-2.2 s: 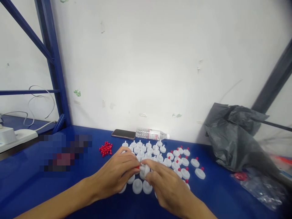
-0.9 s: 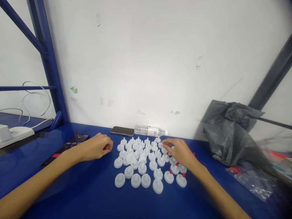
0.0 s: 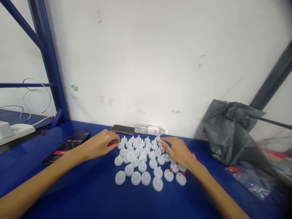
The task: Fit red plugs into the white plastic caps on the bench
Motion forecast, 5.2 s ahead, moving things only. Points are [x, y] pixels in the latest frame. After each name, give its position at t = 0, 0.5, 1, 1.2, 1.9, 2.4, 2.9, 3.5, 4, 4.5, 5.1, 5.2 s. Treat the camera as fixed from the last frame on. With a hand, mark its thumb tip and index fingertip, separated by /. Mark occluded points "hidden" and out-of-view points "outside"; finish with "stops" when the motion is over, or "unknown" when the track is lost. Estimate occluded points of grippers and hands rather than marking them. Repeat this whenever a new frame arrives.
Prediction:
white plastic cap: [163, 149] [166, 138] [140, 158] [140, 158] [138, 159] [156, 138] [166, 143] hidden hidden hidden [166, 145] [166, 145]
small red plug: hidden [130, 145] [136, 156] [135, 155] [134, 157] [154, 135] hidden hidden hidden hidden [168, 141] [168, 141]
white plastic cap: [158, 139] [158, 139] [158, 139] [158, 139] [158, 139] [158, 139] [158, 139] [158, 139] [163, 134] [150, 145] [141, 154] [141, 154]
left hand: [117, 143]/[116, 147] [127, 145]/[131, 145] [133, 155]/[139, 155] [132, 154]/[140, 154] [132, 153]/[136, 158] [124, 137]/[129, 140] [111, 138]/[112, 143] [106, 146]/[109, 151] [107, 144]/[108, 149] [114, 141]/[117, 144] [130, 153]/[139, 154] [131, 154]/[139, 154]
right hand: [161, 142]/[158, 142] [164, 138]/[159, 136] [143, 164]/[138, 169] [144, 164]/[139, 169] [142, 165]/[134, 169] [159, 144]/[149, 143] [167, 139]/[164, 144] [158, 138]/[155, 141] [162, 135]/[160, 132] [151, 148]/[145, 147] [143, 158]/[136, 164] [144, 159]/[136, 165]

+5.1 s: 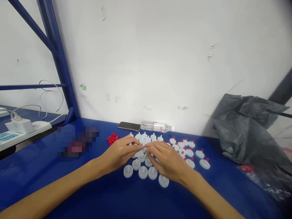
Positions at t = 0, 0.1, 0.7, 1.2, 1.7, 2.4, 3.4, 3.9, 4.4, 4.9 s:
white plastic cap: [148, 149] [148, 149] [147, 152] [149, 148] [192, 133] [193, 145] hidden hidden hidden hidden
small red plug: hidden hidden [141, 152] [141, 149] [185, 129] hidden hidden hidden hidden hidden
white plastic cap: hidden hidden hidden hidden hidden hidden [167, 144] [150, 152] [149, 155] [147, 150]
small red plug: hidden hidden hidden hidden hidden hidden [129, 134] [132, 140] [137, 148] [144, 158]
left hand: [137, 149]/[146, 149] [138, 149]/[146, 149] [135, 151]/[141, 155] [137, 147]/[142, 148] [121, 126]/[123, 114] [114, 137]/[114, 140] [127, 135]/[131, 136] [137, 148]/[143, 148] [139, 153]/[145, 154] [142, 158]/[145, 157]
right hand: [150, 154]/[143, 159] [150, 154]/[143, 160] [151, 156]/[145, 163] [149, 152]/[141, 148] [186, 128]/[181, 129] [191, 141]/[194, 145] [166, 143]/[170, 146] [146, 153]/[144, 151] [144, 155]/[141, 152] [150, 155]/[143, 156]

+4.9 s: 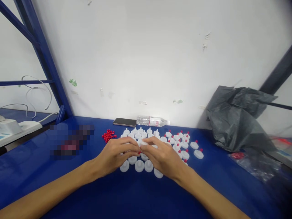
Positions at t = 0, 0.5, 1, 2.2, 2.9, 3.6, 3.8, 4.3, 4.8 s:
white plastic cap: [143, 145] [145, 153] [144, 154] hidden hidden hidden hidden hidden hidden
small red plug: [139, 153] [139, 158] [138, 160] hidden hidden hidden hidden hidden hidden
white plastic cap: hidden hidden hidden [161, 142] [154, 145] [145, 148] [145, 148] [145, 150] [139, 153]
small red plug: hidden hidden hidden hidden [129, 136] [141, 151] [140, 151] [141, 151] hidden
left hand: [138, 153]/[141, 152] [137, 156]/[147, 149] [137, 157]/[146, 151] [118, 133]/[119, 136] [128, 136]/[128, 138] [140, 152]/[140, 152] [140, 153]/[141, 153] [139, 152]/[141, 153] [140, 165]/[147, 145]
right hand: [146, 149]/[138, 151] [150, 151]/[136, 153] [148, 153]/[134, 155] [161, 140]/[159, 142] unknown

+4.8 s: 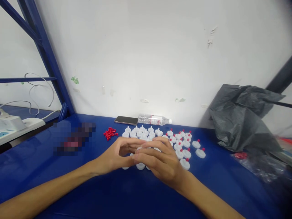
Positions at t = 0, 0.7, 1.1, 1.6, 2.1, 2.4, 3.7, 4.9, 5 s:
white plastic cap: [141, 151] [159, 135] [163, 140] hidden hidden hidden hidden hidden hidden
white plastic cap: hidden hidden hidden hidden [159, 133] [148, 141] [145, 153] [168, 128] [166, 129]
left hand: [141, 163]/[148, 143] [130, 130]/[132, 132] [117, 132]/[119, 133] [118, 132]/[120, 136] [128, 131]/[131, 132] [136, 137]/[138, 139] unknown
right hand: [142, 153]/[129, 160] [156, 131]/[152, 134] [161, 134]/[160, 137] [160, 132]/[157, 133] [158, 135]/[157, 135] [149, 141]/[148, 144] [139, 160]/[139, 151] [170, 127]/[166, 128] [169, 129]/[164, 130]

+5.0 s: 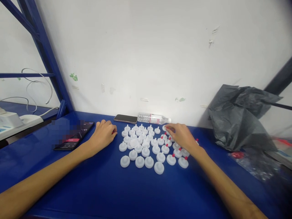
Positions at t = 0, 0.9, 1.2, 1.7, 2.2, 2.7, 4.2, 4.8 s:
white plastic cap: [157, 131] [157, 130] [152, 134] [142, 143] [143, 141] [143, 138] [157, 134] hidden
small red plug: hidden hidden [133, 132] [138, 140] [138, 140] hidden [157, 130] hidden
left hand: [113, 132]/[114, 135] [120, 127]/[124, 128] [130, 132]/[132, 133] [137, 139]/[138, 141] [137, 139]/[138, 141] [135, 137]/[138, 141] [117, 131]/[119, 135] [125, 130]/[128, 132]
right hand: [168, 128]/[163, 129] [157, 130]/[154, 129] [154, 136]/[147, 133] [144, 149]/[133, 152] [147, 145]/[140, 150] [152, 143]/[140, 147] [155, 134]/[151, 133] [150, 134]/[147, 135]

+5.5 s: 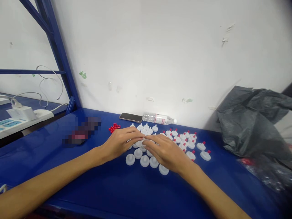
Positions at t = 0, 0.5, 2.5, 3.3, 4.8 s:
white plastic cap: [146, 142] [146, 138] [163, 128] hidden hidden
small red plug: [141, 134] [141, 135] [163, 124] hidden hidden
white plastic cap: hidden hidden [155, 129] [152, 132] [143, 134]
small red plug: hidden hidden hidden [136, 127] [139, 134]
left hand: [140, 137]/[146, 138] [141, 136]/[145, 136] [119, 126]/[120, 130] [135, 128]/[137, 129] [137, 132]/[140, 138]
right hand: [149, 146]/[138, 146] [151, 142]/[138, 142] [163, 124]/[160, 130] [153, 135]/[148, 136] [147, 138]/[137, 136]

